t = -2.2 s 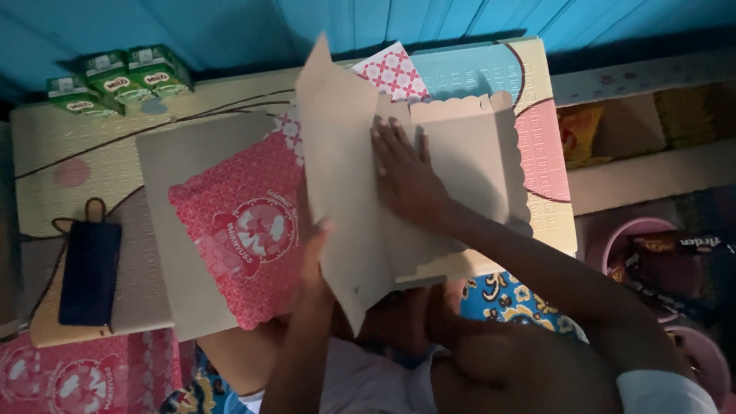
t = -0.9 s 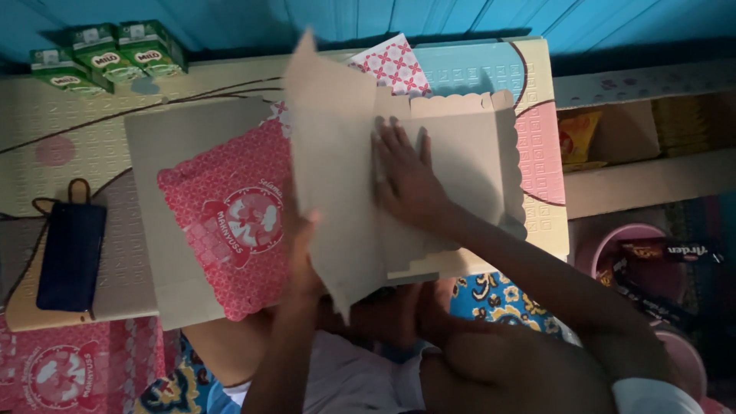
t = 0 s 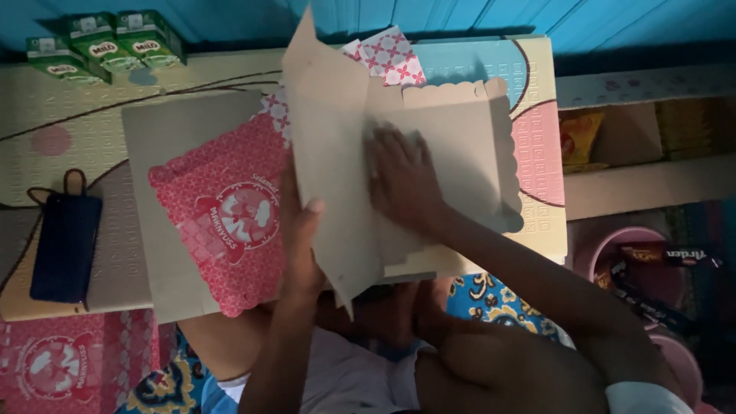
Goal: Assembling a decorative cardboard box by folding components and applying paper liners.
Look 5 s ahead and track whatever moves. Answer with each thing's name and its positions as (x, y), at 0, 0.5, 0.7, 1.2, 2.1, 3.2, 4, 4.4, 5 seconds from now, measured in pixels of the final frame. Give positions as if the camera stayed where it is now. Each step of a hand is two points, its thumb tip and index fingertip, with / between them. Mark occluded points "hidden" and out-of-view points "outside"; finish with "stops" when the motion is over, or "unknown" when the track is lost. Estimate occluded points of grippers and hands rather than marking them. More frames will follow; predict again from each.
pink patterned cardboard box blank: (379, 167) (385, 172) (374, 177) (356, 171) (365, 167) (364, 161) (359, 159) (359, 160) (354, 157)
left hand: (322, 205)/(301, 150) (334, 217)/(304, 154) (303, 237)/(293, 204) (266, 229)/(282, 224) (329, 215)/(296, 167) (333, 210)/(291, 163) (308, 212)/(290, 174) (324, 205)/(286, 165) (300, 211)/(277, 171)
right hand: (377, 176)/(368, 136) (382, 186)/(367, 141) (380, 191)/(368, 147) (361, 183)/(347, 143) (360, 188)/(349, 149) (360, 195)/(349, 160) (363, 199)/(351, 161) (362, 199)/(352, 166) (361, 202)/(351, 167)

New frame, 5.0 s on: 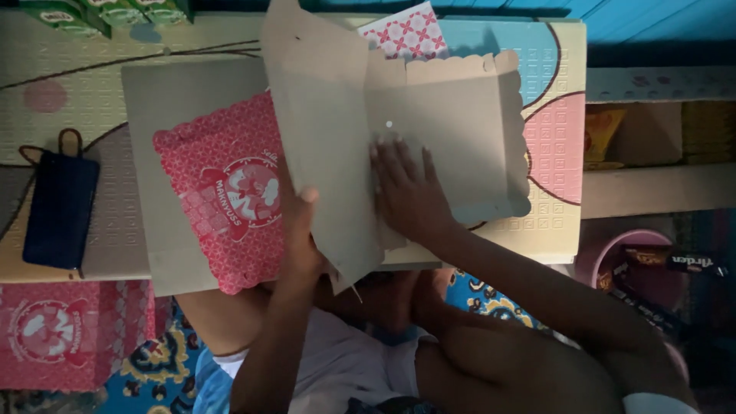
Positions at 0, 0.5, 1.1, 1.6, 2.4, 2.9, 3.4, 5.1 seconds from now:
pink patterned cardboard box blank: (377, 140) (388, 141) (380, 139) (390, 139) (378, 138) (405, 140) (391, 143) (341, 121)
left hand: (320, 193)/(297, 149) (349, 194)/(314, 137) (313, 203)/(299, 162) (328, 195)/(312, 139) (307, 193)/(289, 151) (380, 192)/(343, 110) (338, 167)/(313, 100) (388, 183)/(355, 136)
right hand: (378, 187)/(371, 151) (378, 187)/(372, 156) (377, 195)/(372, 161) (379, 200)/(377, 176) (373, 206)/(377, 192) (383, 209)/(379, 192) (379, 221)/(372, 191) (383, 2)/outside

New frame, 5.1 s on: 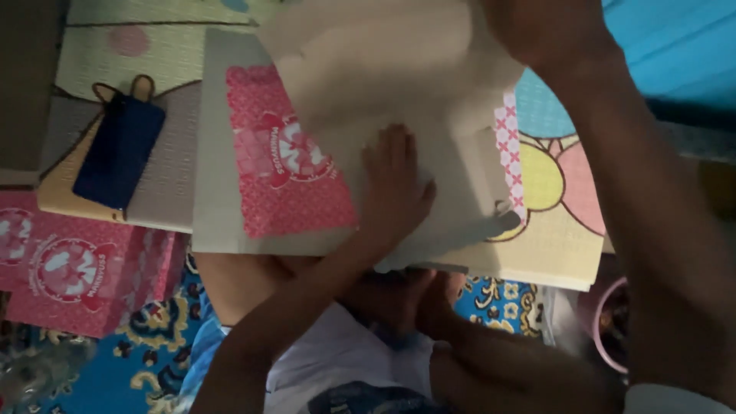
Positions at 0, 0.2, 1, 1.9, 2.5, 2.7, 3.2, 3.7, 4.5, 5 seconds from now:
pink patterned cardboard box blank: (403, 115) (410, 129) (420, 154) (403, 145) (400, 138) (395, 140) (394, 136) (390, 159) (395, 141) (393, 157)
left hand: (429, 183)/(408, 133) (431, 180)/(402, 134) (439, 179)/(419, 122) (455, 182)/(447, 115) (487, 165)/(463, 102) (483, 169)/(461, 106) (474, 170)/(453, 107) (460, 170)/(444, 116) (459, 167)/(425, 111) (437, 167)/(410, 112)
right hand: (470, 14)/(476, 5) (481, 29)/(473, 9) (468, 95)/(438, 85) (530, 68)/(508, 55) (514, 70)/(489, 62) (508, 78)/(485, 64) (480, 79)/(456, 55) (475, 115)/(447, 108) (462, 76)/(421, 46) (447, 92)/(426, 97)

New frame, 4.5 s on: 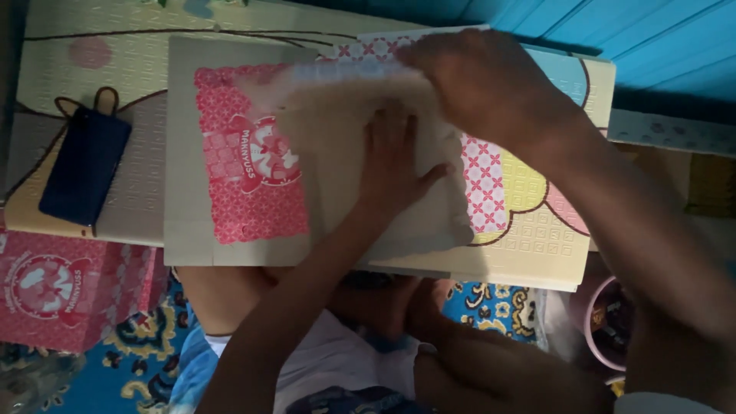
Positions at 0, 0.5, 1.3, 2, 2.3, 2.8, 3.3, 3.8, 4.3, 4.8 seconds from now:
pink patterned cardboard box blank: (379, 144) (378, 160) (378, 148) (371, 154) (373, 152) (380, 165) (382, 149) (387, 149) (381, 146) (381, 144)
left hand: (447, 168)/(411, 112) (426, 168)/(397, 113) (402, 174)/(374, 120) (384, 171)/(355, 120) (385, 170)/(355, 121) (385, 171)/(356, 122) (390, 167)/(364, 114) (414, 160)/(387, 117) (438, 162)/(411, 114) (472, 163)/(448, 106)
right hand: (443, 78)/(400, 48) (428, 95)/(408, 100) (420, 88)/(390, 77) (408, 82)/(377, 66) (403, 83)/(370, 64) (415, 113)/(376, 106) (458, 77)/(425, 64) (483, 79)/(449, 67) (469, 75)/(450, 54) (473, 76)/(449, 60)

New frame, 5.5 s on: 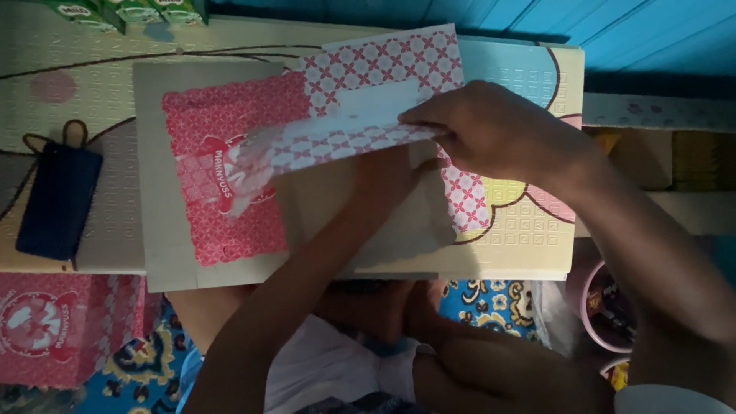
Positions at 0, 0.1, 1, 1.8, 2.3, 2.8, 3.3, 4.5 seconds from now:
pink patterned cardboard box blank: (359, 173) (359, 172) (413, 131) (404, 132) (395, 135) (390, 132) (382, 141) (347, 144)
left hand: (440, 163)/(422, 122) (431, 165)/(407, 123) (291, 132)/(263, 75) (485, 252)/(454, 196) (447, 217)/(424, 171) (376, 79)/(383, 61) (375, 71)/(382, 40) (328, 71)/(348, 53)
right hand: (451, 139)/(410, 118) (452, 130)/(412, 108) (533, 136)/(533, 118) (485, 139)/(496, 119) (456, 155)/(482, 137) (485, 143)/(448, 131) (429, 175)/(429, 139) (419, 243)/(400, 182)

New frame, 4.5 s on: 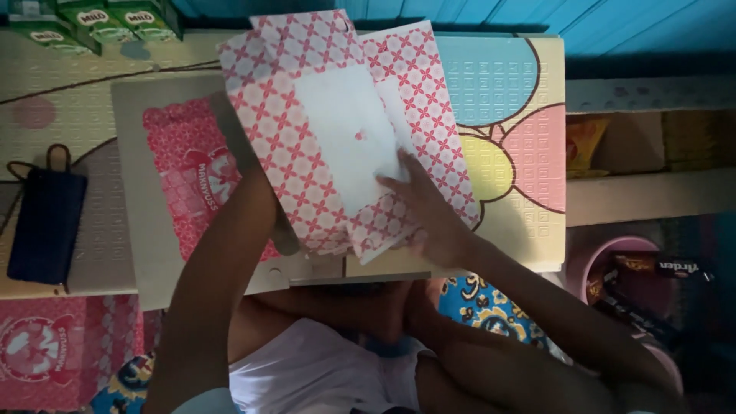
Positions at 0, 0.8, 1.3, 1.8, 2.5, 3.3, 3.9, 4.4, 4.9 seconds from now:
pink patterned cardboard box blank: (322, 144) (291, 172) (308, 181) (313, 245) (309, 248) (308, 240) (314, 245) (324, 239) (364, 241)
left hand: (299, 72)/(318, 53) (214, 132)/(234, 125) (3, 283)/outside (260, 205)/(263, 199) (269, 220)/(229, 233) (295, 216)/(259, 215) (332, 227)/(293, 204) (338, 218)/(312, 211) (391, 181)/(375, 158)
right hand: (398, 240)/(378, 179) (363, 97)/(360, 87) (353, 115)/(344, 95) (328, 193)/(318, 172) (326, 218)/(316, 191) (354, 220)/(339, 174) (362, 220)/(349, 192) (395, 215)/(364, 195) (415, 174)/(415, 169)

